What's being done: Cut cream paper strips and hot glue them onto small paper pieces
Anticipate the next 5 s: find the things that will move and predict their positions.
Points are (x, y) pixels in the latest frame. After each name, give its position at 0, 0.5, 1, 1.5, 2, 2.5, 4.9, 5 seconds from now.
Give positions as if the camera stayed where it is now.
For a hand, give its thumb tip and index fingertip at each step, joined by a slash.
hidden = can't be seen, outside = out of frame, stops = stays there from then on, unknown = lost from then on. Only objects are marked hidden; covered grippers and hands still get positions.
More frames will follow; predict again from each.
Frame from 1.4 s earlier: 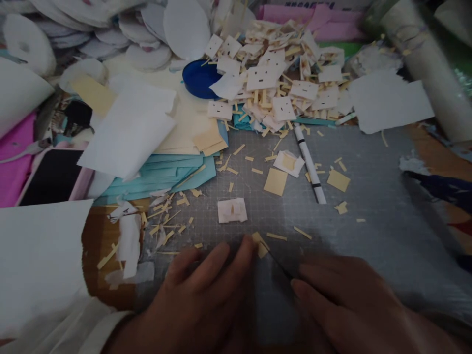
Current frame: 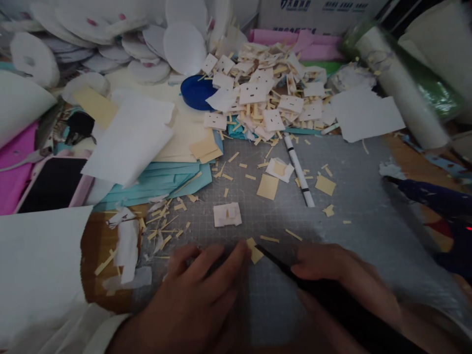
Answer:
black utility knife: (324, 296) (327, 308) (331, 323) (331, 323) (329, 307) (316, 305) hidden hidden
left hand: (237, 301)/(243, 275) (237, 297)/(240, 280) (244, 301)/(253, 260) (245, 300)/(254, 260) (240, 298)/(253, 262) (238, 297)/(246, 272) (236, 289)/(252, 266) (236, 282)/(251, 268)

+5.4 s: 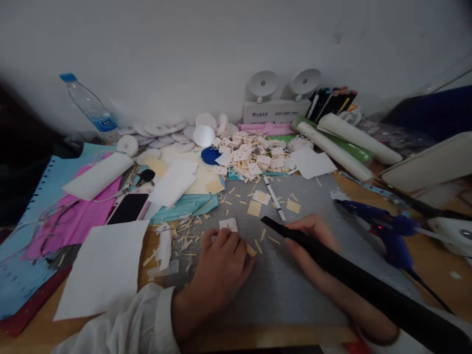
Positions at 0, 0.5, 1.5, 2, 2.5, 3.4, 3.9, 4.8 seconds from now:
black utility knife: (347, 274) (354, 278) (319, 291) (282, 285) (285, 285) (285, 279) (286, 279) (299, 260)
small cream paper piece: (251, 251) (251, 251) (249, 256) (249, 259) (250, 262) (249, 263) (248, 263) (246, 255)
left hand: (252, 256)/(246, 248) (254, 254)/(249, 251) (247, 256)/(247, 259) (247, 255)/(242, 255) (246, 259)/(243, 256) (253, 263)/(249, 267) (253, 262)/(249, 266) (242, 252)/(247, 260)
right hand: (291, 237)/(292, 233) (291, 233)/(293, 227) (282, 236)/(276, 236) (253, 253)/(250, 257) (258, 257)/(256, 266) (260, 254)/(259, 265) (259, 254)/(259, 265) (271, 220)/(265, 217)

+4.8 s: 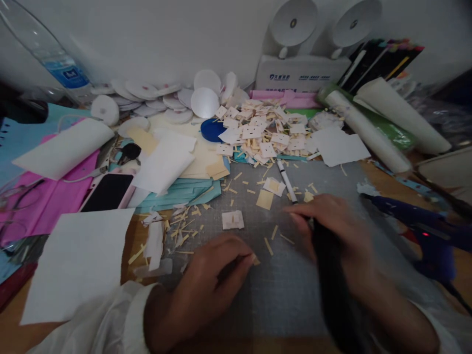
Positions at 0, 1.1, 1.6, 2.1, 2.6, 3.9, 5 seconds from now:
black utility knife: (332, 280) (389, 238) (404, 236) (383, 247) (366, 260) (285, 285) (285, 283)
small cream paper piece: (255, 261) (254, 258) (254, 255) (257, 249) (253, 247) stops
left hand: (251, 258)/(257, 267) (248, 263)/(259, 256) (248, 262)/(262, 251) (253, 252)/(259, 244) (229, 258)/(247, 251) (231, 261)/(245, 251) (236, 260)/(245, 250)
right hand: (291, 220)/(284, 216) (356, 206)/(326, 200) (360, 206)/(363, 212) (339, 225)/(336, 230) (325, 246)/(329, 235) (279, 268)/(285, 292) (279, 268)/(278, 281)

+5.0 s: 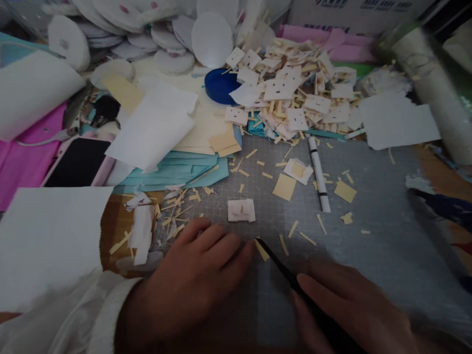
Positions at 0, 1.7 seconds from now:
black utility knife: (310, 305) (297, 324)
right hand: (302, 283)/(299, 298) (292, 310)/(285, 316)

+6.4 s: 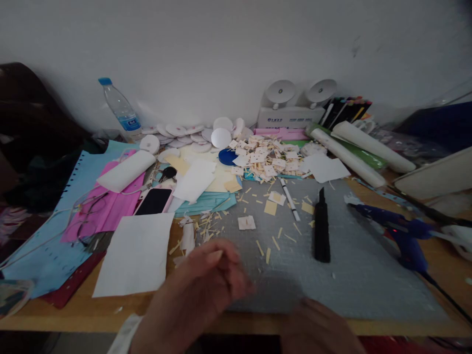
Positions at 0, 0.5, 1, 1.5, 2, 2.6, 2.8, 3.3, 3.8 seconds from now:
black utility knife: (322, 228) (322, 228) (330, 204) stops
small cream paper piece: (268, 256) (268, 256) (268, 256) (269, 246) (270, 245) (269, 250) (271, 251) (268, 249) (268, 258)

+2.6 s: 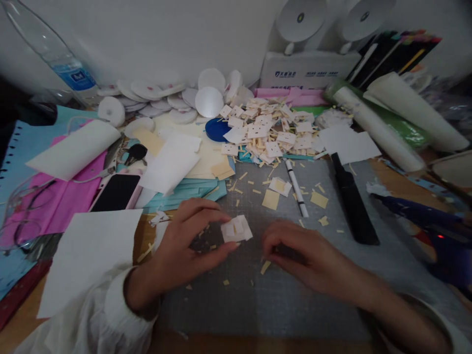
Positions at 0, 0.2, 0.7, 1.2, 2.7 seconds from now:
left hand: (232, 240)/(230, 220) (231, 239)/(230, 220) (231, 237)/(230, 219) (231, 238)/(230, 219) (236, 244)/(236, 229)
right hand: (271, 256)/(271, 261) (293, 298)/(298, 305) (287, 276)/(291, 279) (271, 268)/(276, 274) (269, 261)/(266, 264)

